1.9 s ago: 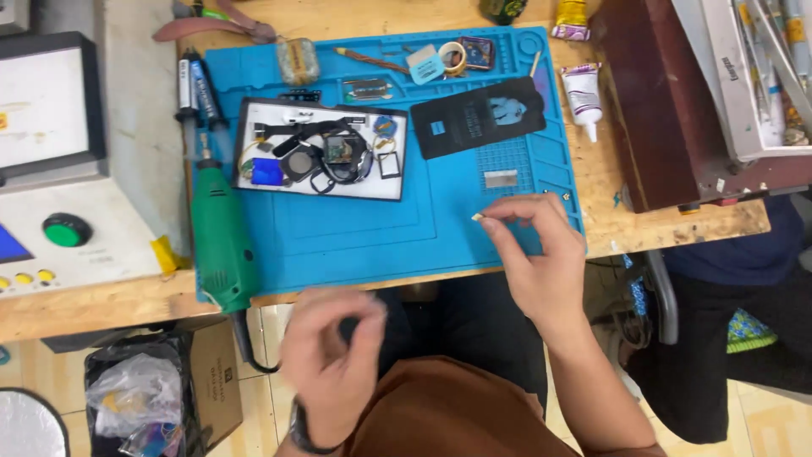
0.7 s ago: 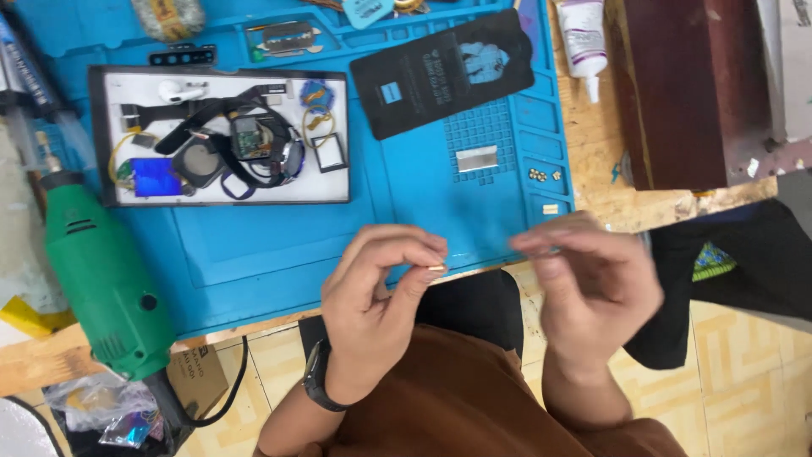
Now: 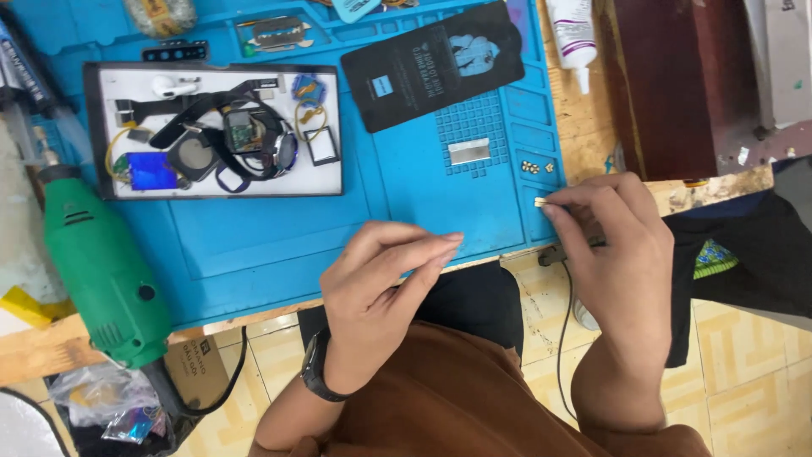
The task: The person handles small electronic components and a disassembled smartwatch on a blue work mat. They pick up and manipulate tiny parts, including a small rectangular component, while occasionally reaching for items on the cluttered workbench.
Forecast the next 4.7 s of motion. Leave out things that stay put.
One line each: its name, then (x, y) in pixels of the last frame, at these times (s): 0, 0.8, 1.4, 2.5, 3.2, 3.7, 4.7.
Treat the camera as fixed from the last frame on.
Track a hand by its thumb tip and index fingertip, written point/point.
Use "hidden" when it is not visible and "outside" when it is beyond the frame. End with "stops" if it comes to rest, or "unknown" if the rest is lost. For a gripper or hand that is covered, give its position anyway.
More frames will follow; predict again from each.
small gold rectangular component: hidden hidden (455, 262) hidden (466, 249) (461, 252) (415, 214)
small gold rectangular component: (540, 202) (457, 197) stops
left hand: (445, 252)/(447, 237) (446, 254)/(453, 249) (444, 255)/(437, 251) (451, 255)/(457, 252) (455, 259)/(446, 240) (454, 256)/(443, 243) (397, 263)/(390, 224)
right hand: (551, 203)/(551, 201) (481, 251)/(479, 232) (458, 267)/(465, 258) (472, 256)/(474, 250) (471, 256)/(479, 243) (469, 259)/(480, 245) (530, 174)/(522, 163)

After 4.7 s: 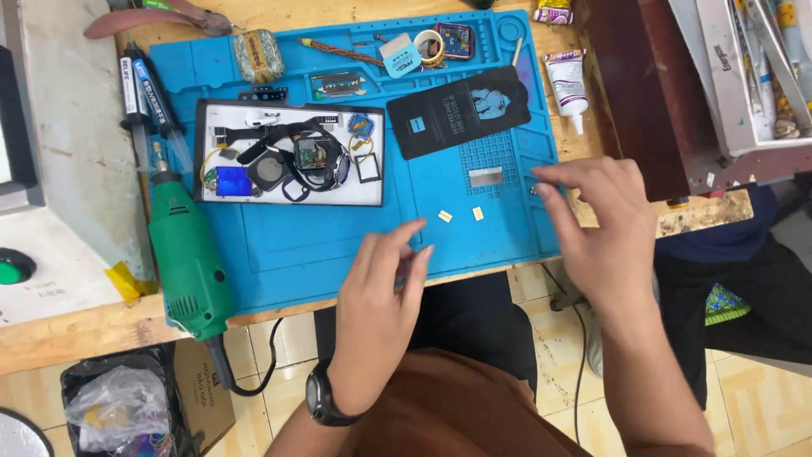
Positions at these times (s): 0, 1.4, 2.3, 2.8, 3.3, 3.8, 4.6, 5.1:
small gold rectangular component: (444, 216) hidden (452, 240) (448, 239) (450, 233) (461, 238) (453, 232) (447, 227)
silver razor blade: (486, 176) (510, 240) (498, 256) (491, 245) (485, 233) (524, 215) (512, 180) (493, 173)
left hand: (428, 256)/(424, 224) (444, 231)/(448, 226) (452, 231)/(461, 222) (446, 235)/(458, 221) (443, 244)/(446, 224) (455, 250)/(454, 238) (456, 247)/(461, 237) (439, 239)/(449, 226)
right hand: (536, 186)/(530, 177) (510, 253)/(513, 243) (509, 269)/(500, 253) (503, 255)/(494, 240) (492, 241)/(487, 229) (530, 226)/(521, 211) (512, 214)/(506, 194) (478, 223)/(487, 208)

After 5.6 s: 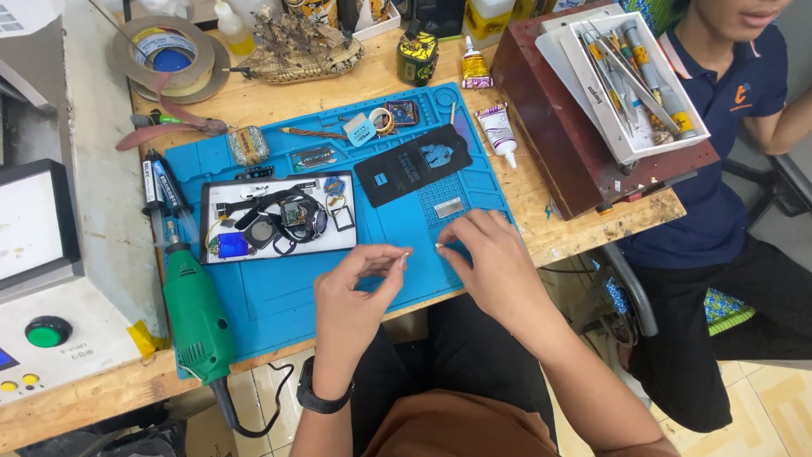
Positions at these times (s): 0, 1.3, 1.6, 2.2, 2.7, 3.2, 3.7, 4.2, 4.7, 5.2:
small gold rectangular component: (406, 254) hidden (401, 254) (406, 256) (408, 263) (409, 271) (411, 279) (409, 281) (413, 292) (412, 293)
small gold rectangular component: (439, 245) (438, 204) stops
silver razor blade: (449, 208) (444, 210) (444, 211) (458, 227) (420, 266) (410, 271) (424, 274) (421, 277) (431, 282) (414, 278)
left hand: (402, 263)/(405, 255) (397, 262)/(404, 249) (395, 261)/(406, 246) (401, 262)/(411, 253) (406, 276)/(410, 257) (406, 279)/(411, 252) (420, 287)/(409, 261) (412, 285)/(412, 264) (414, 298)/(414, 278) (413, 295)/(410, 278)
right hand: (448, 253)/(441, 244) (456, 205)/(450, 196) (457, 214)/(452, 202) (457, 231)/(457, 229) (429, 271)/(422, 263) (420, 271)/(416, 266) (426, 277)/(419, 275) (429, 281)/(424, 266) (441, 289)/(438, 265) (426, 284)/(421, 268)

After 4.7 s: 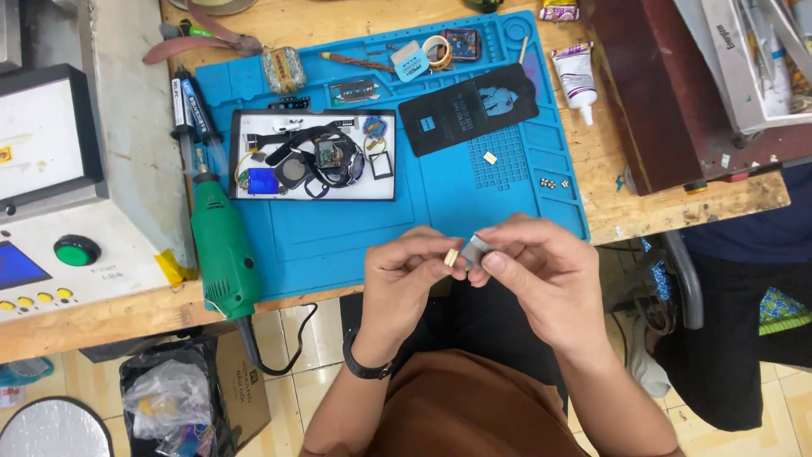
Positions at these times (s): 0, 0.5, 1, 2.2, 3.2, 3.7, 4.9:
silver razor blade: (475, 250) (457, 247) (452, 247) (453, 238) stops
left hand: (451, 265)/(454, 243) (450, 260)/(450, 242) (448, 261)/(448, 243) (449, 250)/(452, 236) stops
right hand: (485, 260)/(485, 232) (468, 252)/(466, 233) (461, 250)/(457, 235) (463, 238)/(461, 224) stops

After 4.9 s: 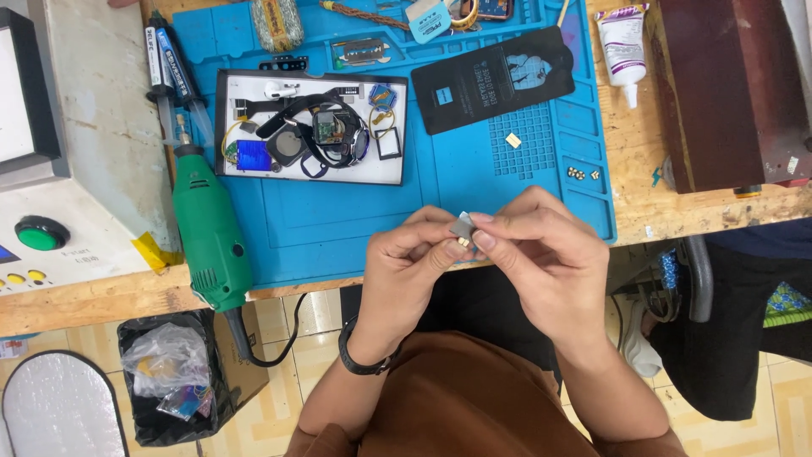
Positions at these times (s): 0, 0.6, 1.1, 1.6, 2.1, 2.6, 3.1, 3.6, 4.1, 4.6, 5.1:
small gold rectangular component: (463, 241) (462, 243) (463, 247) (461, 252) (457, 250) (394, 248) (370, 242) (326, 312) outside (471, 303) (470, 293)
silver razor blade: (463, 227) (461, 230) (462, 233) (461, 239) (470, 241) (507, 207) (513, 205) (513, 205) (513, 205) (509, 210) (488, 277)
left hand: (466, 243)/(470, 232) (467, 243)/(471, 233) (466, 244)/(468, 233) (463, 247)/(465, 240) (457, 252)/(460, 237) (392, 255)/(395, 239) (367, 253)/(372, 236) (319, 317)/(328, 301) outside (468, 306)/(472, 294) (461, 298)/(467, 282)
right hand: (481, 233)/(480, 220) (475, 232)/(474, 221) (477, 233)/(478, 221) (477, 239)/(476, 230) (485, 247)/(492, 227) (505, 207)/(504, 194) (468, 265)/(477, 202) (448, 292)/(444, 264) (372, 420)/(364, 397) (519, 224)/(527, 211) (497, 289)/(498, 260)

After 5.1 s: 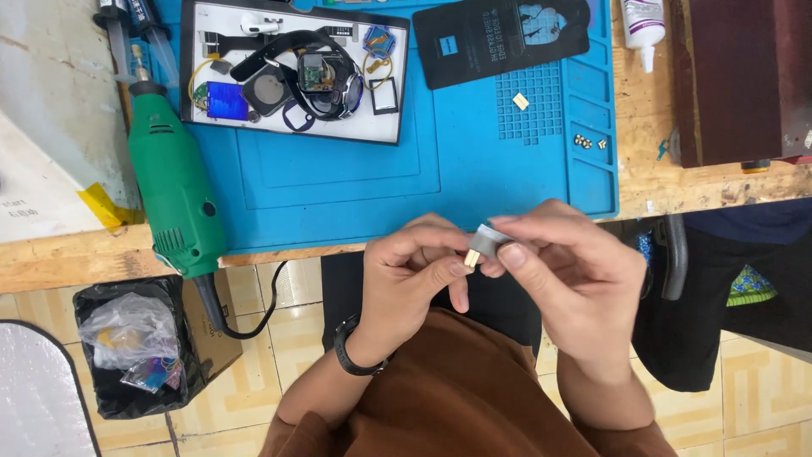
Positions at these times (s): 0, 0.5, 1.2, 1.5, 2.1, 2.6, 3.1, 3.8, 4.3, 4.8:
small gold rectangular component: (472, 258) (467, 255) (461, 257) (460, 263) (459, 269) (454, 258) (456, 266) (469, 275) (463, 275) (449, 273)
silver razor blade: (487, 242) (472, 239) (464, 245) (461, 250) (457, 255) (491, 246) (521, 257) (482, 247) (480, 245) (514, 236)
left hand: (462, 263)/(469, 245) (458, 259)/(462, 247) (453, 260)/(461, 246) (454, 262)/(459, 252) (453, 264)/(458, 251) (451, 269)/(452, 252) (460, 279)/(447, 263) (473, 284)/(458, 273) (466, 284)/(463, 258) (449, 285)/(450, 259)
right hand: (502, 253)/(506, 221) (484, 250)/(487, 230) (479, 253)/(479, 237) (475, 259)/(474, 242) (473, 262)/(472, 246) (502, 256)/(502, 219) (546, 260)/(529, 241) (484, 270)/(479, 271) (473, 266)/(471, 263) (508, 255)/(533, 202)

